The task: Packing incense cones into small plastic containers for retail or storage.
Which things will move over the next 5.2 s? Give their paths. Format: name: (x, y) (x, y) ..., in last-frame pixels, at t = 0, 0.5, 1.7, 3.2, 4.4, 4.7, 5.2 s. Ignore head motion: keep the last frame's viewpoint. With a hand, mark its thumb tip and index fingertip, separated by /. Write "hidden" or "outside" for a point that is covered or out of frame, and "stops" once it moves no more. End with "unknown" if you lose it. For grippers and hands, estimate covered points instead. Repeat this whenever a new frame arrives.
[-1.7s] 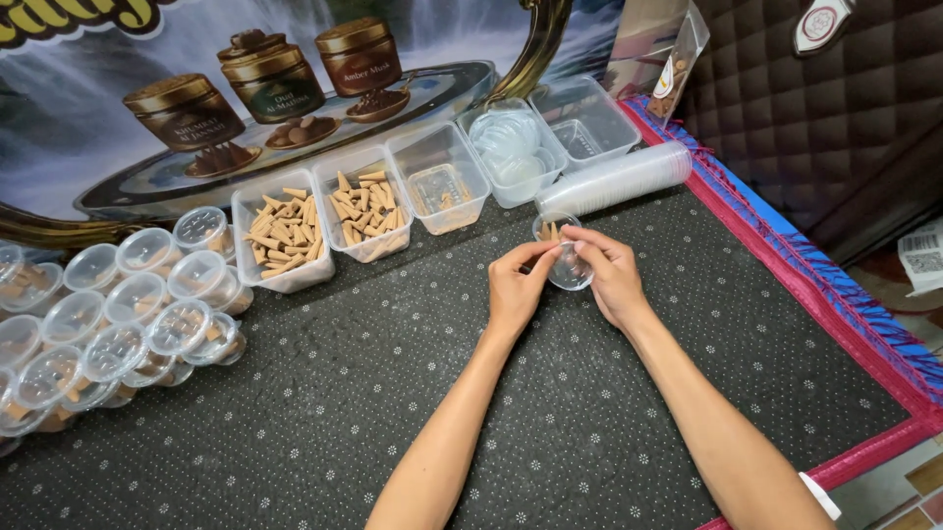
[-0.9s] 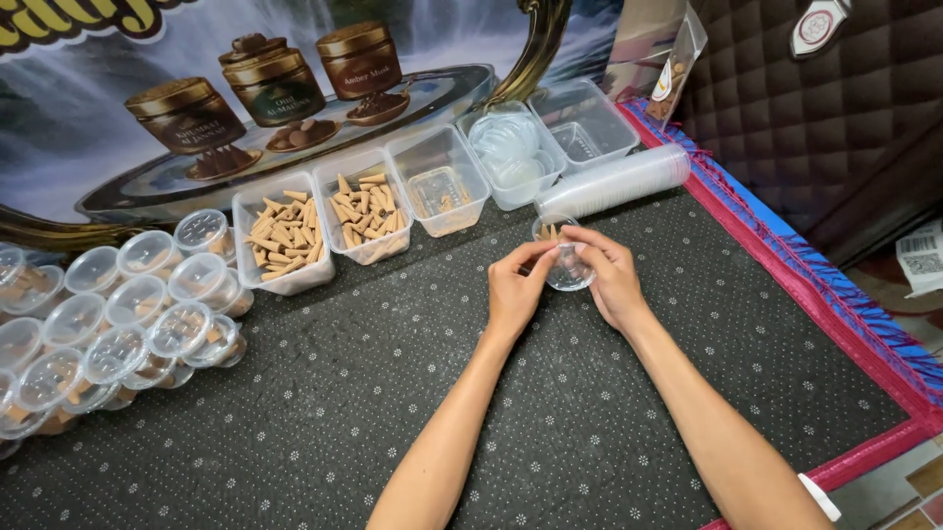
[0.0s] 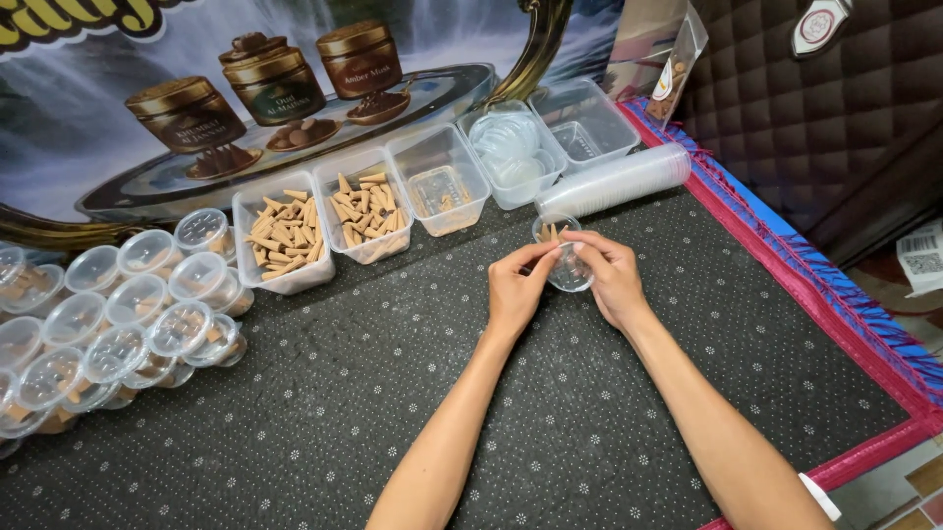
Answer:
small clear plastic cup with incense cones: (554, 231) (554, 231) (556, 243) (554, 242) (546, 251) stops
round clear plastic lid: (570, 266) (566, 260) (597, 227) (557, 235) (548, 244) stops
left hand: (562, 252)/(563, 242) (555, 248)/(554, 234) (563, 264)/(554, 252) (557, 254)/(547, 223) (539, 241)/(525, 221) (537, 241)/(534, 224) (545, 249)/(536, 220)
right hand: (573, 245)/(564, 232) (573, 240)/(577, 232) (608, 221)/(611, 208) (568, 239)/(579, 237) (559, 250)/(563, 233) (554, 259)/(562, 232) (555, 257)/(561, 235)

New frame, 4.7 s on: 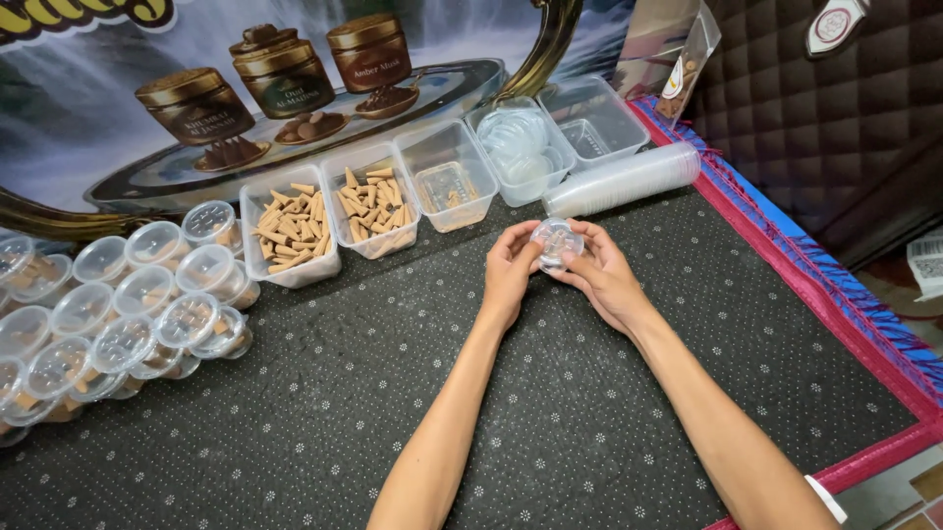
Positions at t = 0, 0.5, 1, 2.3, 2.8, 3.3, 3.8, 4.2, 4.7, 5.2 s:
right hand: (561, 256)/(570, 229) (562, 254)/(569, 232) (551, 267)/(559, 230) (560, 255)/(566, 237) (548, 274)/(556, 232) (555, 262)/(564, 240) (549, 272)/(556, 235) (559, 259)/(560, 236) (548, 279)/(553, 233) (557, 263)/(559, 235)

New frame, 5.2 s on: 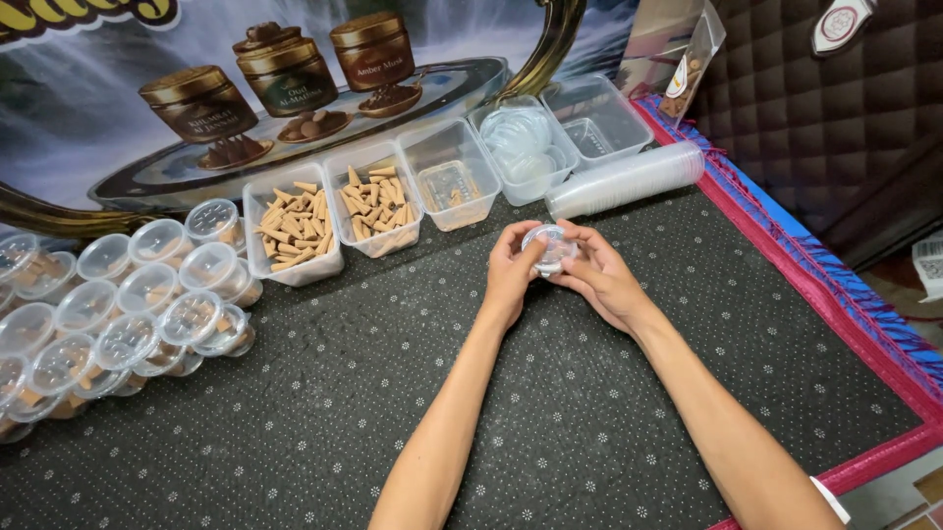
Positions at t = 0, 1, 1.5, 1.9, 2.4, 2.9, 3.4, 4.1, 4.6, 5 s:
left hand: (547, 239)/(542, 222) (550, 233)/(545, 222) (568, 251)/(557, 219) (551, 235)/(550, 220) (566, 247)/(542, 213) (561, 245)/(558, 223) (552, 232)/(547, 223) (561, 241)/(547, 216) (554, 234)/(557, 227) (527, 222)/(525, 210)
right hand: (558, 263)/(561, 235) (561, 257)/(566, 236) (557, 268)/(562, 233) (567, 257)/(570, 236) (557, 266)/(564, 231) (558, 271)/(567, 234) (567, 257)/(575, 235) (558, 266)/(572, 236) (554, 271)/(565, 232) (543, 274)/(551, 222)

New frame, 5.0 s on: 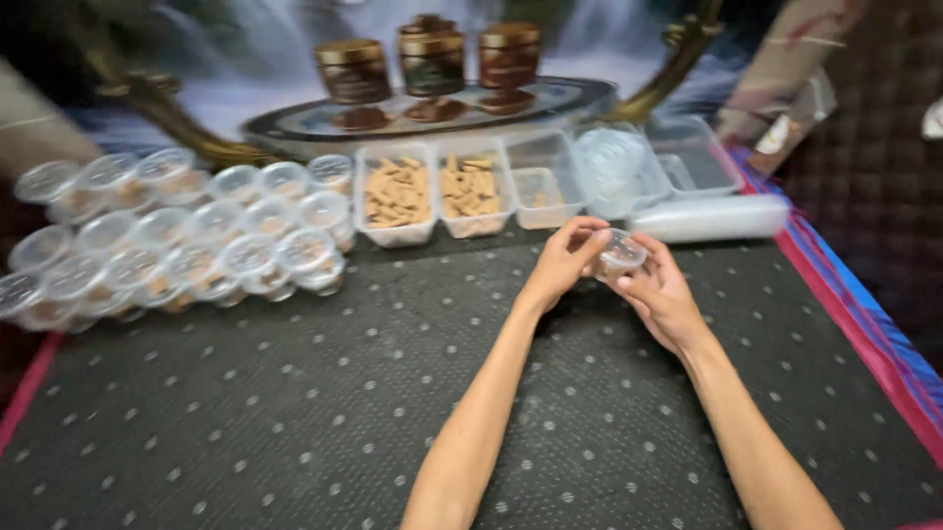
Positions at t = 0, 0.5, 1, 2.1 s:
small clear plastic cup with incense cones: (619, 259) (350, 202) (201, 162) (193, 166)
round clear plastic lid: (622, 249) (349, 192) (196, 152) (188, 157)
left hand: (612, 232)/(608, 222) (334, 205)/(327, 176) (192, 185)/(182, 161) (204, 194)/(192, 171)
right hand: (615, 282)/(632, 237) (353, 222)/(362, 178) (221, 177)/(220, 148) (219, 183)/(216, 154)

